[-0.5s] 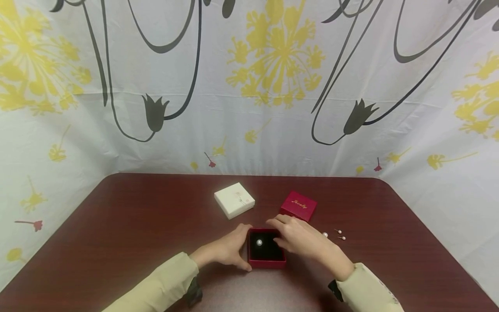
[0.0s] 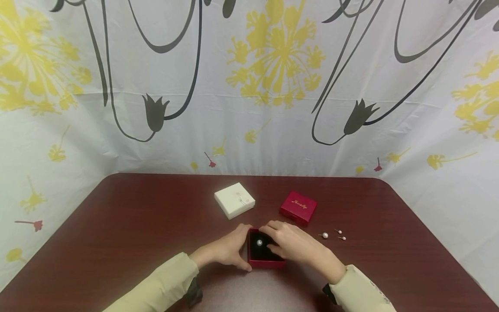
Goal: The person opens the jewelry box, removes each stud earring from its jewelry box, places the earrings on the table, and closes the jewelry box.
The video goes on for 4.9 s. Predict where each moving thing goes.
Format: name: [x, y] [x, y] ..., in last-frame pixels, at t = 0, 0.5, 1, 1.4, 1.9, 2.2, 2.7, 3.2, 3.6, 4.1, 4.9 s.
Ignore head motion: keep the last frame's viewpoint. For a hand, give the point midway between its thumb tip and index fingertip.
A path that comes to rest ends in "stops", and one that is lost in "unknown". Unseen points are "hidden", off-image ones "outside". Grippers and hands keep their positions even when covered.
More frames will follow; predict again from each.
large pearl stud earring: [260, 243] [260, 243] [259, 243] hidden hidden hidden hidden hidden hidden [271, 234] [297, 231]
right hand: [269, 240] [264, 243] [262, 243] [262, 244] [263, 246] [264, 246] [265, 245] [266, 244] [268, 242] [275, 235] [300, 233]

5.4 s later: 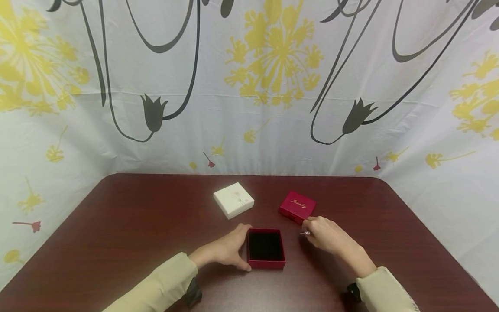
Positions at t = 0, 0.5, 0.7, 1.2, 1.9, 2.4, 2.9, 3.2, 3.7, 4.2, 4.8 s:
right hand: [311, 234] [317, 236] [318, 238] [319, 238] [315, 236] [308, 221] [302, 213] stops

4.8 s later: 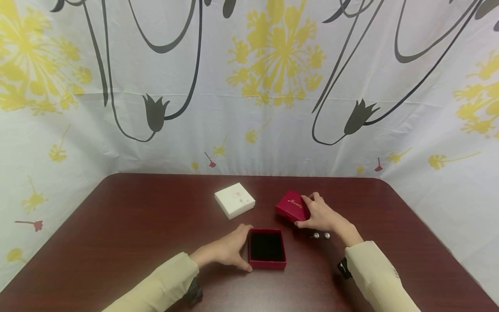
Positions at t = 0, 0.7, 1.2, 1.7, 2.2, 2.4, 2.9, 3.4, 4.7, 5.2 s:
red jewelry box lid with gold lettering: [294, 206] [284, 212] [274, 224] [268, 236] [266, 242] [266, 242] [268, 244] stops
right hand: [304, 210] [294, 216] [286, 227] [279, 239] [277, 243] [277, 244] [277, 248] [278, 250] [269, 249] [269, 250]

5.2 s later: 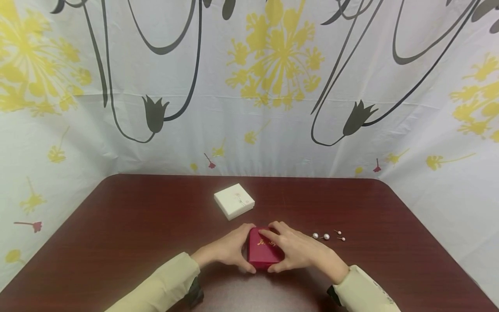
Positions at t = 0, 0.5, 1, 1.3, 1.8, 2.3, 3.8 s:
red jewelry box lid with gold lettering: [267, 247] [267, 248] [267, 248] [267, 248] [268, 246] [273, 230] [281, 206]
red jewelry box base with black lining: [263, 269] [263, 269] [263, 269] [267, 269] [268, 266] [274, 247] [282, 218]
left hand: [261, 251] [261, 252] [261, 252] [260, 252] [260, 247] [266, 229] [277, 206]
right hand: [268, 251] [268, 253] [268, 252] [272, 252] [280, 248] [286, 231] [293, 206]

